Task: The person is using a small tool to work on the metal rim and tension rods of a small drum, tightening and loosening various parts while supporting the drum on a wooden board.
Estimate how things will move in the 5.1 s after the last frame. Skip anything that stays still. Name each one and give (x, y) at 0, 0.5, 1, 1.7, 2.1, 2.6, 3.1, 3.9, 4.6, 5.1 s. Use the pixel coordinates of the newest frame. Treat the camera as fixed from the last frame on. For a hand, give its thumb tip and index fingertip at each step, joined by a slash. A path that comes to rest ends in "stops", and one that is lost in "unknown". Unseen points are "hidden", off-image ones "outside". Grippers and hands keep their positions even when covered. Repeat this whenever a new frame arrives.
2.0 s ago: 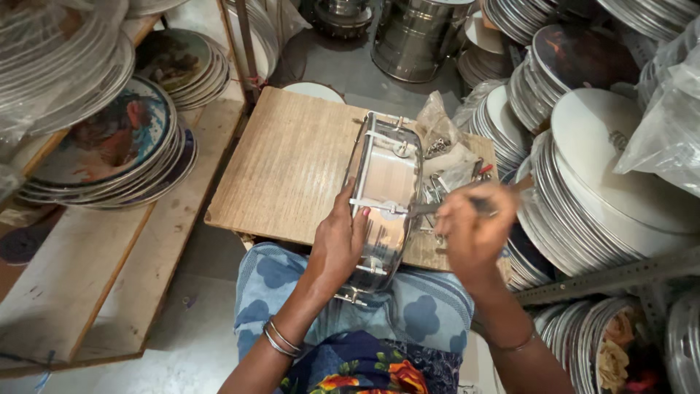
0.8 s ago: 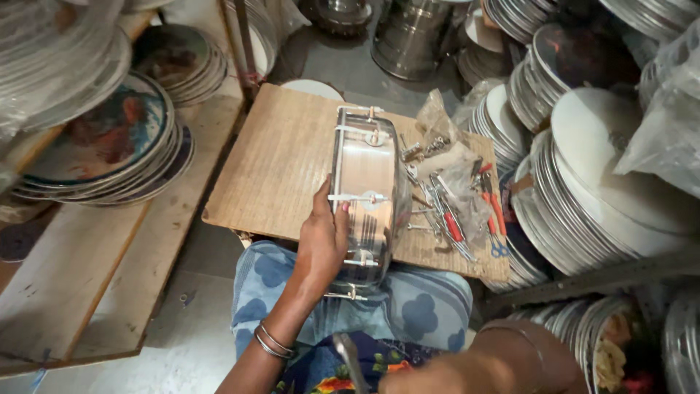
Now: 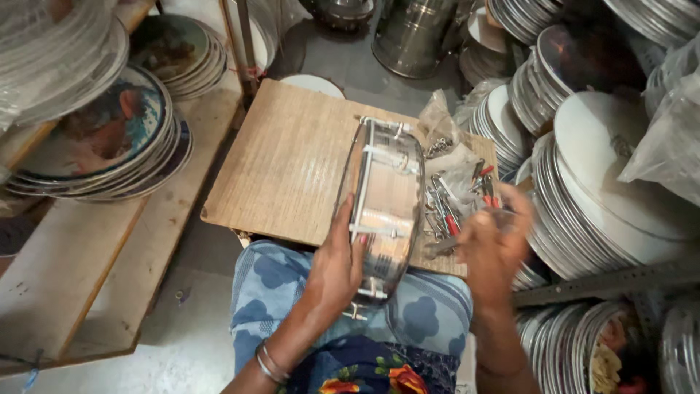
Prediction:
small chrome drum: (380, 213) (359, 244) (371, 251) (375, 222) (377, 223) (375, 215) (376, 214) (374, 201) (376, 206) (376, 207)
steel wrench: (462, 238) hidden hidden (434, 256) (474, 236) (431, 229) (431, 232) (460, 180) (435, 173) (440, 208)
left hand: (360, 235)/(343, 196) (359, 204)/(356, 181) (381, 279)/(368, 252) (366, 215)/(348, 187) (368, 218)/(351, 188) (372, 218)/(350, 195) (373, 230)/(361, 187) (359, 217)/(351, 177) stops
right hand: (479, 217)/(496, 193) (390, 277)/(385, 289) (364, 307)/(354, 299) (440, 230)/(437, 226) (499, 227)/(518, 203) (425, 233)/(438, 219) (422, 226)/(433, 222) (484, 162)/(500, 140) (448, 143)/(452, 129) (441, 200)/(453, 186)

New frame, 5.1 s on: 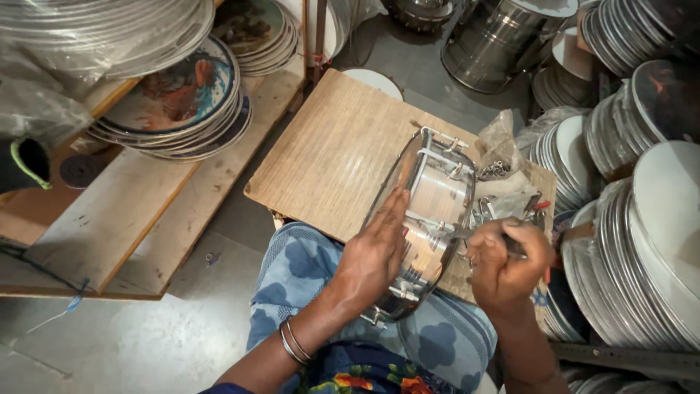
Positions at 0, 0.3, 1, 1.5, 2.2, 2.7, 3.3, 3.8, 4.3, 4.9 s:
steel wrench: (490, 241) (483, 201) (482, 200) (483, 220) (478, 236) (503, 205) (481, 200) (486, 220) (518, 216) (466, 193)
right hand: (492, 233)/(511, 221) (506, 174)/(510, 158) (514, 170)/(524, 159) (496, 216)/(520, 203) (476, 231)/(493, 219) (537, 185)/(547, 174) (496, 169)/(495, 164) (499, 216)/(516, 207) (548, 193)/(561, 183) (482, 151)/(476, 144)

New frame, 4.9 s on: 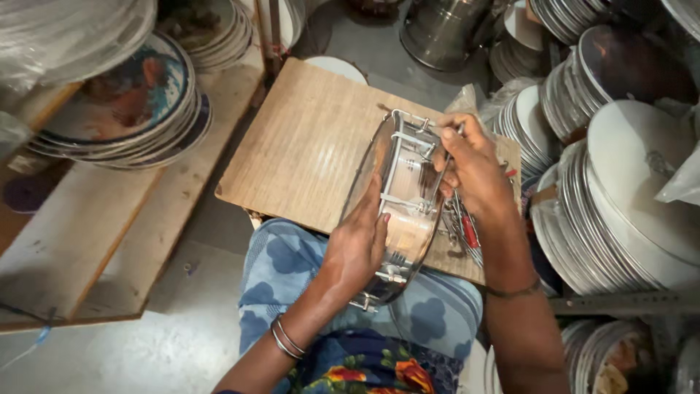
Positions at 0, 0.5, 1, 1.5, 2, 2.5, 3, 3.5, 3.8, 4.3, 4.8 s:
steel wrench: (443, 170) (442, 216) (459, 197) (454, 170) (467, 201) (455, 171) (471, 224) (459, 182) (462, 226) (453, 183) (459, 210)
left hand: (383, 219)/(370, 175) (381, 220)/(370, 175) (383, 218)/(373, 175) (379, 212)/(368, 168) (389, 221)/(378, 177) (386, 218)/(376, 175) (391, 231)/(381, 185) (391, 235)/(380, 188) (389, 237)/(379, 189) (386, 230)/(377, 185) (382, 232)/(372, 186)
right hand: (455, 126)/(448, 120) (438, 216)/(444, 207) (469, 196)/(485, 190) (467, 135)/(479, 117) (487, 186)/(499, 170) (471, 133)/(471, 119) (487, 218)/(499, 212) (456, 148)/(449, 141) (493, 207)/(501, 198) (464, 148)/(469, 132) (484, 189)/(492, 175)

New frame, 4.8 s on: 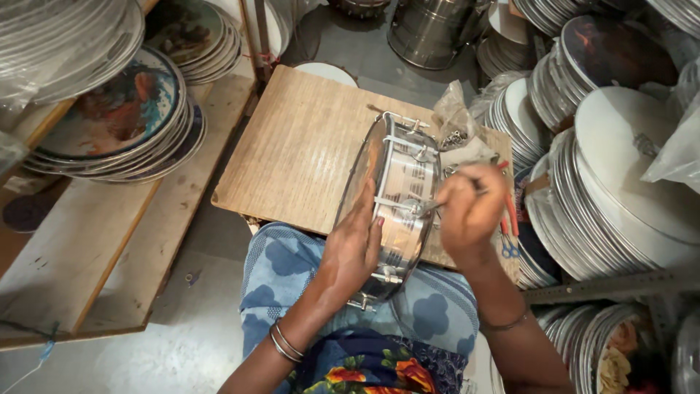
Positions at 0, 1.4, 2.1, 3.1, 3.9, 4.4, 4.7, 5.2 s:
small chrome drum: (389, 208) (391, 206) (393, 206) (392, 204) (391, 201) (395, 217) (387, 215) (387, 229)
steel wrench: (448, 197) (443, 177) (449, 207) (464, 191) (440, 166) (452, 246) hidden hidden
left hand: (376, 222)/(365, 178) (379, 223)/(368, 180) (378, 227)/(369, 183) (379, 229)/(366, 183) (381, 229)/(371, 183) (387, 219)/(375, 173) (423, 173)/(408, 124) (418, 196)/(404, 182)
right hand: (471, 176)/(478, 162) (456, 144)/(460, 130) (458, 187)/(471, 178) (490, 160)/(495, 149) (436, 134)/(434, 120) (469, 215)/(461, 237) (375, 273)/(369, 272) (363, 292)/(349, 282)

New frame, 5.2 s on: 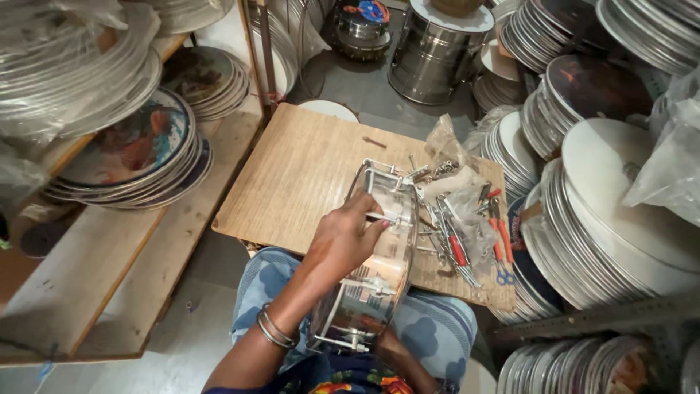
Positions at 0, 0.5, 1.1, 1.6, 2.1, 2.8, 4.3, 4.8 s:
small chrome drum: (369, 257) (373, 225) (366, 214) (374, 222) (377, 225) (379, 229) (383, 227) (375, 229)
steel wrench: hidden hidden hidden (477, 232) (454, 229) (431, 216) (424, 238) (422, 201)
left hand: (387, 224)/(374, 211) (361, 219)/(354, 212) (360, 205)/(357, 195) (371, 220)/(370, 212) (377, 226)/(377, 217) (379, 242)/(380, 235) (379, 234)/(378, 225) (378, 236)/(378, 229)
right hand: (351, 323)/(338, 313) (391, 265)/(366, 270) (420, 274)/(419, 280) (485, 213)/(486, 197) (468, 209)/(493, 196) (432, 184)/(433, 173) (433, 222)/(444, 216) (420, 167)/(419, 159)

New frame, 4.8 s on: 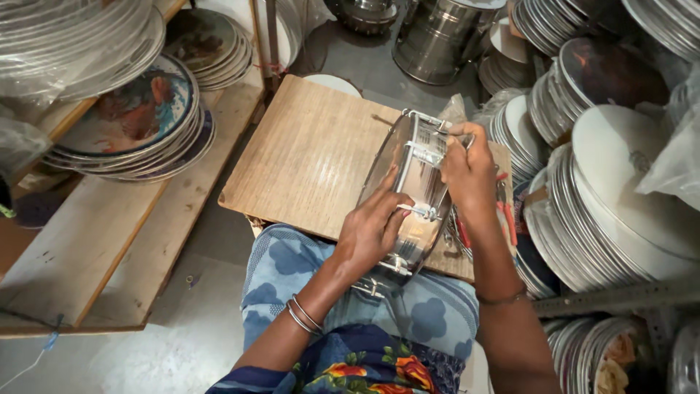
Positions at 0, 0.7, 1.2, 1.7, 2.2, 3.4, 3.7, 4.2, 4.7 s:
small chrome drum: (405, 204) (406, 202) (409, 196) (406, 192) (410, 194) (412, 194) (413, 190) (412, 186) (407, 195)
steel wrench: (451, 177) (460, 185) (462, 212) (459, 174) (462, 200) (474, 182) (470, 206) (464, 199) (466, 172)
left hand: (407, 211)/(407, 204) (398, 211)/(403, 202) (407, 206)/(409, 197) (410, 205)/(414, 196) (408, 202)/(411, 191) (410, 205)/(413, 197) (407, 199)/(409, 190) stops
right hand: (453, 141)/(451, 133) (468, 145)/(472, 136) (480, 195)/(492, 190) (467, 135)/(472, 122) (473, 186)/(492, 181) (488, 143)/(493, 133) (495, 191)/(511, 188) (478, 186)/(494, 180) (473, 142)/(483, 129)

